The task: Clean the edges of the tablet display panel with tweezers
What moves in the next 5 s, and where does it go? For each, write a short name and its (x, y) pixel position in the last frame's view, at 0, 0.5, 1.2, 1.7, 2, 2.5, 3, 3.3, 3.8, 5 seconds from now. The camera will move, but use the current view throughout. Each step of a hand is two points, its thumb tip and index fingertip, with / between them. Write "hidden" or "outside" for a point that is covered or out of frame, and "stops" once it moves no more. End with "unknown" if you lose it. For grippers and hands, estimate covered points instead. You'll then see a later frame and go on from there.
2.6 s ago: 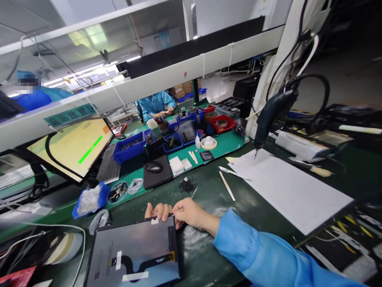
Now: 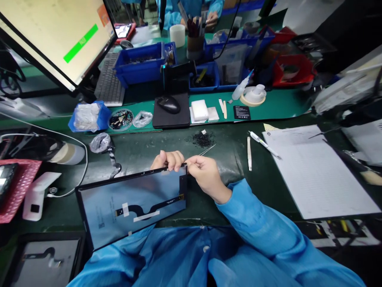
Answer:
tablet display panel: (135, 204) (134, 202) (136, 194) (132, 203) (134, 204) (135, 198) (130, 181) (124, 172) (125, 179) (133, 183)
left hand: (162, 150)/(170, 173) (163, 150)/(170, 173) (159, 145)/(168, 170) (164, 145)/(172, 173) (163, 145)/(171, 173) (159, 143)/(169, 169) (164, 142)/(168, 165) (169, 140)/(168, 165) (166, 139)/(167, 165) (162, 141)/(164, 166)
right hand: (187, 164)/(184, 167) (186, 165)/(185, 167) (184, 165)/(185, 168) (186, 167)/(184, 168) (186, 166)/(183, 168) (183, 163)/(183, 165) (183, 168)/(183, 168) (177, 170)/(182, 172) (183, 169)/(183, 169) (180, 163)/(182, 166)

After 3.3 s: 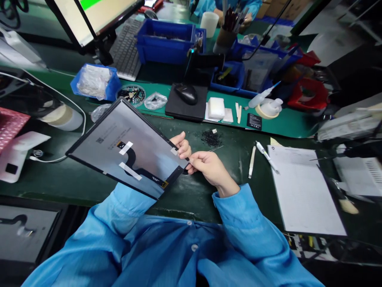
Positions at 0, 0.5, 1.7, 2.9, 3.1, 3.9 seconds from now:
tablet display panel: (130, 150) (129, 158) (138, 164) (149, 170) (155, 171) (143, 168)
left hand: (183, 129)/(178, 154) (180, 127)/(177, 153) (174, 128)/(175, 153) (185, 133)/(182, 158) (186, 136)/(183, 159) (174, 130)/(174, 151)
right hand: (186, 161)/(189, 164) (190, 161)/(189, 161) (191, 154)/(190, 158) (190, 163)/(191, 165) (191, 163)/(192, 165) (192, 154)/(195, 157)

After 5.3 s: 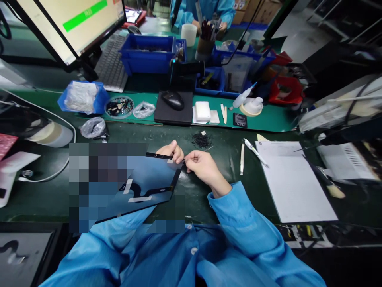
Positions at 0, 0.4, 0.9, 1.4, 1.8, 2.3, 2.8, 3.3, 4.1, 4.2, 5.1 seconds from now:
tablet display panel: (134, 187) (133, 184) (133, 178) (132, 173) (129, 178) (130, 177) (146, 178) (148, 178) (133, 179) stops
left hand: (177, 139)/(175, 161) (171, 135)/(172, 160) (164, 138)/(165, 156) (166, 138)/(164, 157) (170, 136)/(167, 158) (170, 138)/(165, 159) (170, 141)/(169, 159) (171, 143)/(170, 161) (166, 139)/(166, 159) stops
right hand: (186, 162)/(186, 161) (185, 160)/(186, 160) (184, 157)/(186, 159) (181, 156)/(183, 161) (181, 161)/(183, 162) (181, 162)/(182, 161) (178, 166)/(182, 165) (179, 169)/(182, 166) (183, 160)/(184, 160) stops

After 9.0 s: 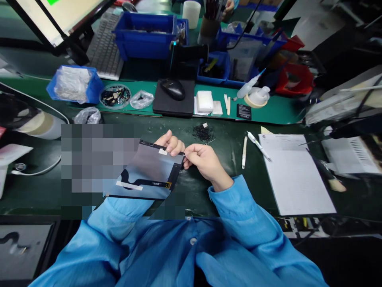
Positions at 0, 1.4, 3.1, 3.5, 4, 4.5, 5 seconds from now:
tablet display panel: (130, 166) (128, 167) (136, 166) (137, 165) (138, 170) (146, 166) (137, 170)
right hand: (184, 156)/(184, 157) (183, 154)/(183, 152) (176, 154)/(181, 160) (178, 151)/(183, 157) (176, 157)/(182, 160) (174, 162)/(182, 164) (181, 158)/(184, 158)

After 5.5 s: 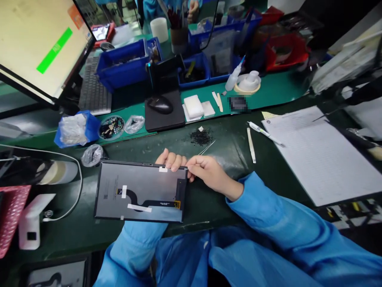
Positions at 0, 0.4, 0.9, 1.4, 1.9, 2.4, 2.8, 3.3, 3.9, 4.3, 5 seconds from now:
tablet display panel: (141, 191) (137, 201) (136, 200) (138, 200) (138, 189) (135, 187) (130, 182) stops
metal tweezers: (207, 148) (207, 148) (207, 148) (207, 148) (195, 161) (203, 151) (192, 163) (190, 164) stops
left hand: (165, 149)/(165, 170) (166, 150)/(172, 173) (167, 151)/(172, 173) (166, 150)/(172, 173) (161, 150)/(161, 166) (160, 150)/(156, 166) (165, 150)/(161, 163) stops
right hand: (186, 169)/(189, 172) (189, 171)/(190, 171) (190, 171)/(190, 171) (190, 171)/(190, 171) (200, 159)/(197, 154) (201, 154)/(197, 151) (194, 163)/(189, 163) (193, 165)/(187, 164) (194, 166)/(188, 166) (194, 168)/(189, 167) (194, 171)/(186, 168)

